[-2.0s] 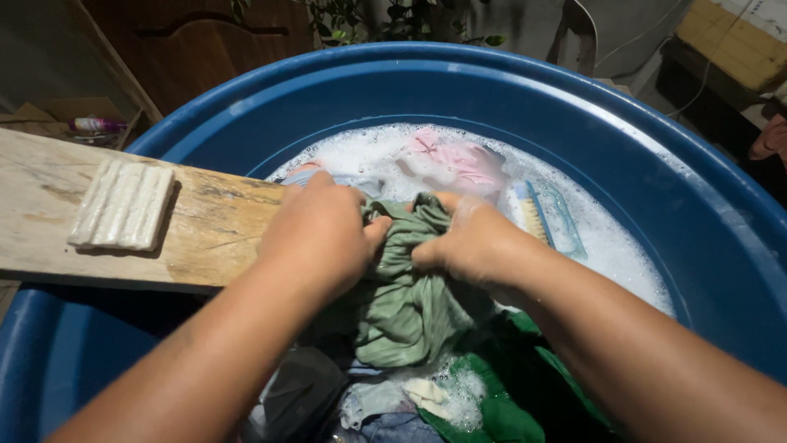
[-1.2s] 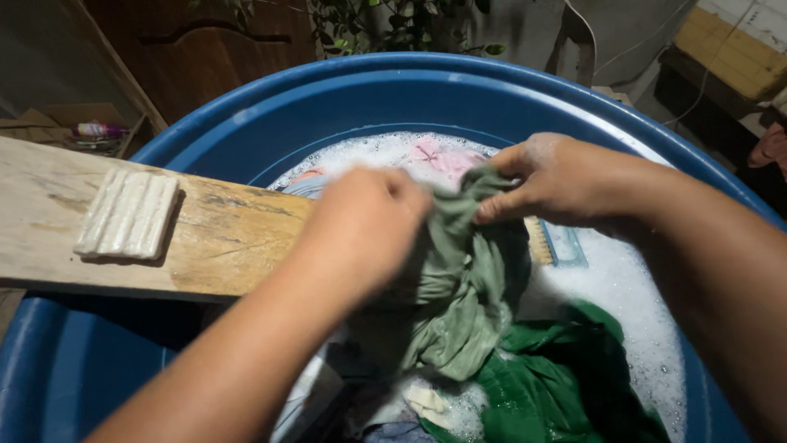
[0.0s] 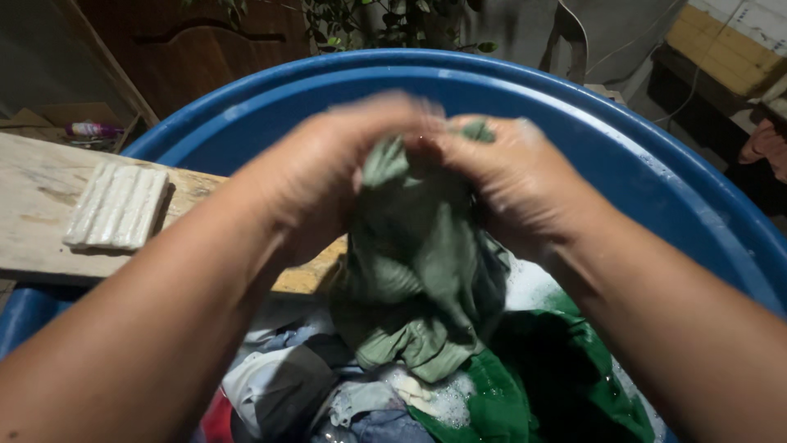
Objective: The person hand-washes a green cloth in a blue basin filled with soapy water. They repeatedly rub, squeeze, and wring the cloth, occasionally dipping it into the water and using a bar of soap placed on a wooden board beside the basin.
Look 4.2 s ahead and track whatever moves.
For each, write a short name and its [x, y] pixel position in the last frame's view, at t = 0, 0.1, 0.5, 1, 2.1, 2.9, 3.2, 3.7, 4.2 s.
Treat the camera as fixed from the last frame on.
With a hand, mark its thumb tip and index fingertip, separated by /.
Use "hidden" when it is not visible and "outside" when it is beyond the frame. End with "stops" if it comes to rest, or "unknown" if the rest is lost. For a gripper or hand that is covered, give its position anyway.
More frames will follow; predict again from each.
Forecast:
sage green cloth: [416, 252] [421, 259] [428, 285] [379, 228] [420, 255] [430, 246] [428, 266] [383, 235] [434, 241]
left hand: [430, 123]/[439, 154] [442, 217]/[435, 217] [444, 248]/[438, 256] [344, 91]/[378, 125] [407, 193]/[413, 226] [380, 163]/[366, 200] [429, 180]/[447, 229] [381, 90]/[398, 137] [400, 156]/[428, 209]
right hand: [416, 137]/[410, 143] [420, 116]/[406, 121] [466, 51]/[451, 132] [407, 232]/[412, 236] [484, 65]/[454, 145] [446, 101]/[432, 124] [467, 41]/[449, 127] [397, 204]/[396, 183] [385, 97]/[412, 108]

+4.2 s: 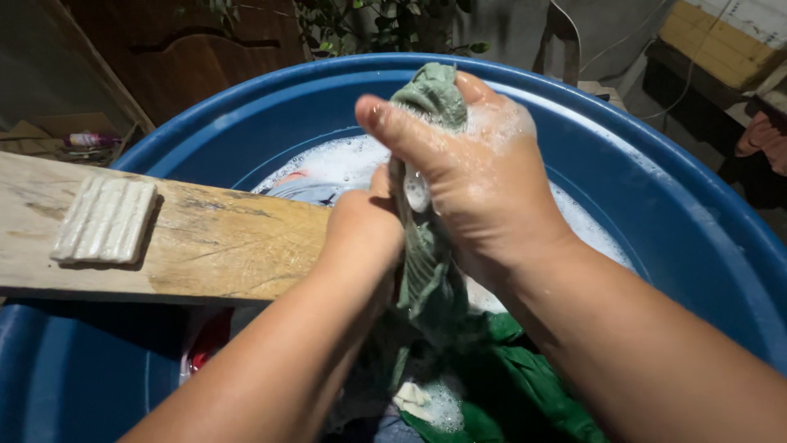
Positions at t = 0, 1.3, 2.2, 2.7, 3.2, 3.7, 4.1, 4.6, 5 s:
sage green cloth: [424, 246] [406, 230] [411, 242] [431, 260] [397, 219] [403, 229] [430, 264] [396, 230] [402, 204]
left hand: [390, 161]/[420, 213] [358, 148]/[404, 172] [392, 106]/[414, 150] [423, 236]/[419, 257] [366, 90]/[404, 122] [350, 154]/[378, 199] [394, 167]/[410, 210] [374, 93]/[396, 128] [348, 127]/[372, 165]
right hand: [370, 105]/[398, 115] [416, 80]/[401, 125] [386, 161]/[394, 159] [449, 44]/[442, 114] [425, 110]/[402, 112] [372, 103]/[387, 126] [452, 45]/[441, 136] [383, 199]/[419, 137] [440, 142]/[430, 153]

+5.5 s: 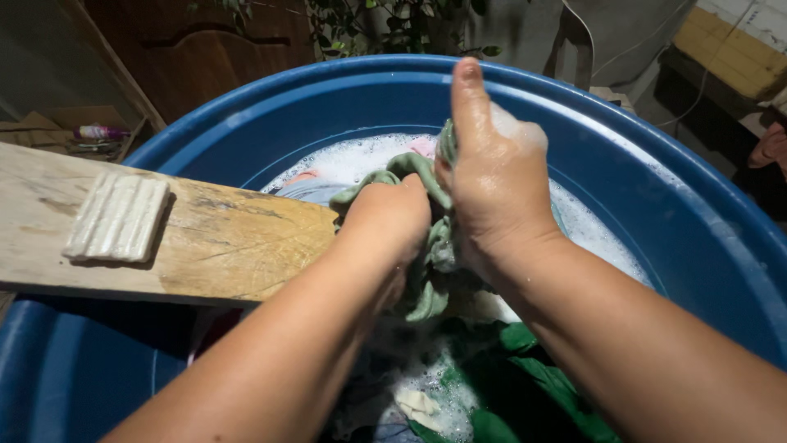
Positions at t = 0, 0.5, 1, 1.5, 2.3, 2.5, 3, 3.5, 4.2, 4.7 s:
sage green cloth: [437, 234] [428, 220] [416, 215] [442, 235] [410, 206] [417, 211] [449, 241] [425, 215] [447, 215] [434, 221]
left hand: [413, 174]/[426, 208] [429, 177]/[426, 204] [344, 97]/[379, 135] [398, 160]/[428, 206] [378, 102]/[412, 123] [381, 109]/[418, 135] [414, 180]/[433, 211] [428, 115]/[437, 134] [422, 166]/[422, 203] [413, 146]/[440, 160]
right hand: [469, 65]/[448, 143] [442, 130]/[445, 135] [499, 140]/[472, 152] [477, 42]/[461, 120] [430, 174]/[420, 156] [448, 140]/[430, 146] [471, 36]/[459, 122] [455, 119]/[441, 102] [438, 71]/[456, 94] [413, 101]/[414, 92]

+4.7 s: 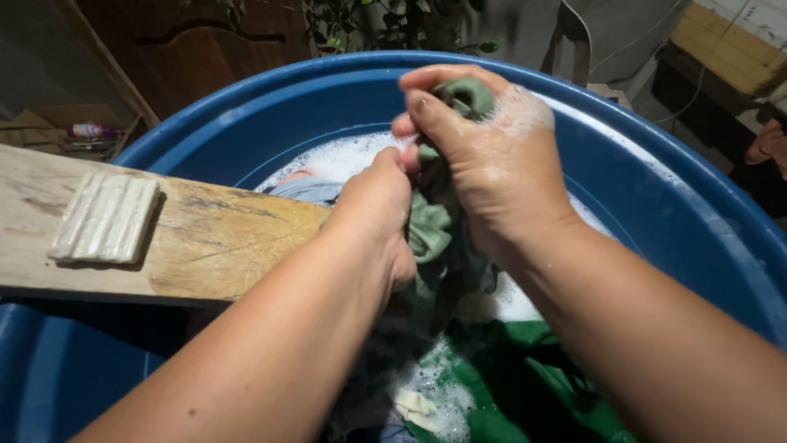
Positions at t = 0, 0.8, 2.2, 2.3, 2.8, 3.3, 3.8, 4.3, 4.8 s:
sage green cloth: [433, 219] [439, 237] [412, 166] [409, 167] [423, 218] [436, 220] [439, 220] [448, 208] [436, 225]
left hand: [413, 144]/[440, 158] [361, 81]/[400, 151] [399, 65]/[415, 109] [372, 43]/[397, 87] [380, 135]/[424, 166] [392, 120]/[399, 171] [413, 161]/[419, 183] [427, 217]/[428, 233] [442, 191]/[445, 216]
right hand: [413, 97]/[413, 88] [460, 105]/[452, 134] [417, 183]/[412, 173] [439, 203]/[434, 198] [373, 77]/[403, 111] [464, 58]/[451, 130] [501, 77]/[485, 116] [439, 119]/[430, 119] [498, 17]/[476, 87]

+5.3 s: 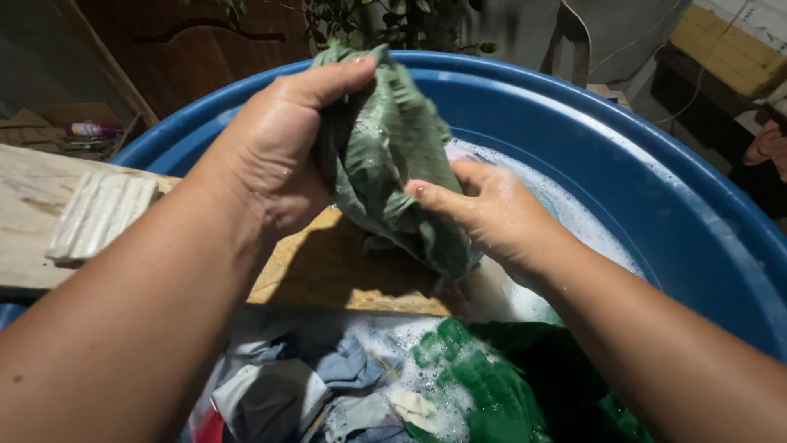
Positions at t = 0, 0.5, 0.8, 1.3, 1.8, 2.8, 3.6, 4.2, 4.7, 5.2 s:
sage green cloth: [393, 160] [422, 216] [431, 219] [431, 203] [457, 233] [422, 193] [426, 204] [420, 187] [440, 227] [420, 236]
left hand: [371, 54]/[400, 83] [379, 140]/[396, 199] [394, 115]/[410, 180] [456, 126]/[469, 150] [454, 220]/[458, 244] [404, 199]/[408, 208] [406, 93]/[433, 117] [365, 97]/[397, 119] [414, 129]/[405, 175] [387, 156]/[361, 168]
right hand: [420, 193]/[412, 191] [407, 31]/[427, 105] [486, 37]/[461, 108] [420, 112]/[417, 110] [487, 44]/[479, 92] [373, 106]/[378, 87] [418, 98]/[422, 80] [441, 141]/[435, 137] [423, 26]/[444, 114] [428, 161]/[452, 170]

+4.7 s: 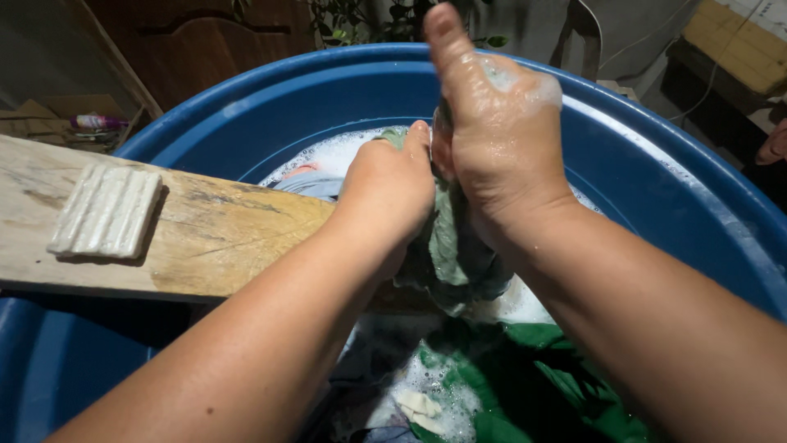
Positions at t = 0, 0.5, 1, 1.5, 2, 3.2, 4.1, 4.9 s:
sage green cloth: [449, 228] [427, 236] [407, 244] [410, 246] [420, 206] [440, 217] [436, 223] [428, 196]
left hand: [423, 125]/[412, 172] [395, 153]/[367, 165] [384, 218]/[362, 220] [387, 212]/[370, 212] [353, 62]/[389, 102] [376, 18]/[392, 85] [405, 127]/[419, 165] [399, 138]/[422, 161]
right hand: [437, 16]/[457, 111] [437, 159]/[460, 168] [414, 250]/[421, 210] [418, 251]/[424, 212] [461, 208]/[470, 195] [428, 117]/[448, 167] [412, 105]/[399, 139] [407, 76]/[420, 96]

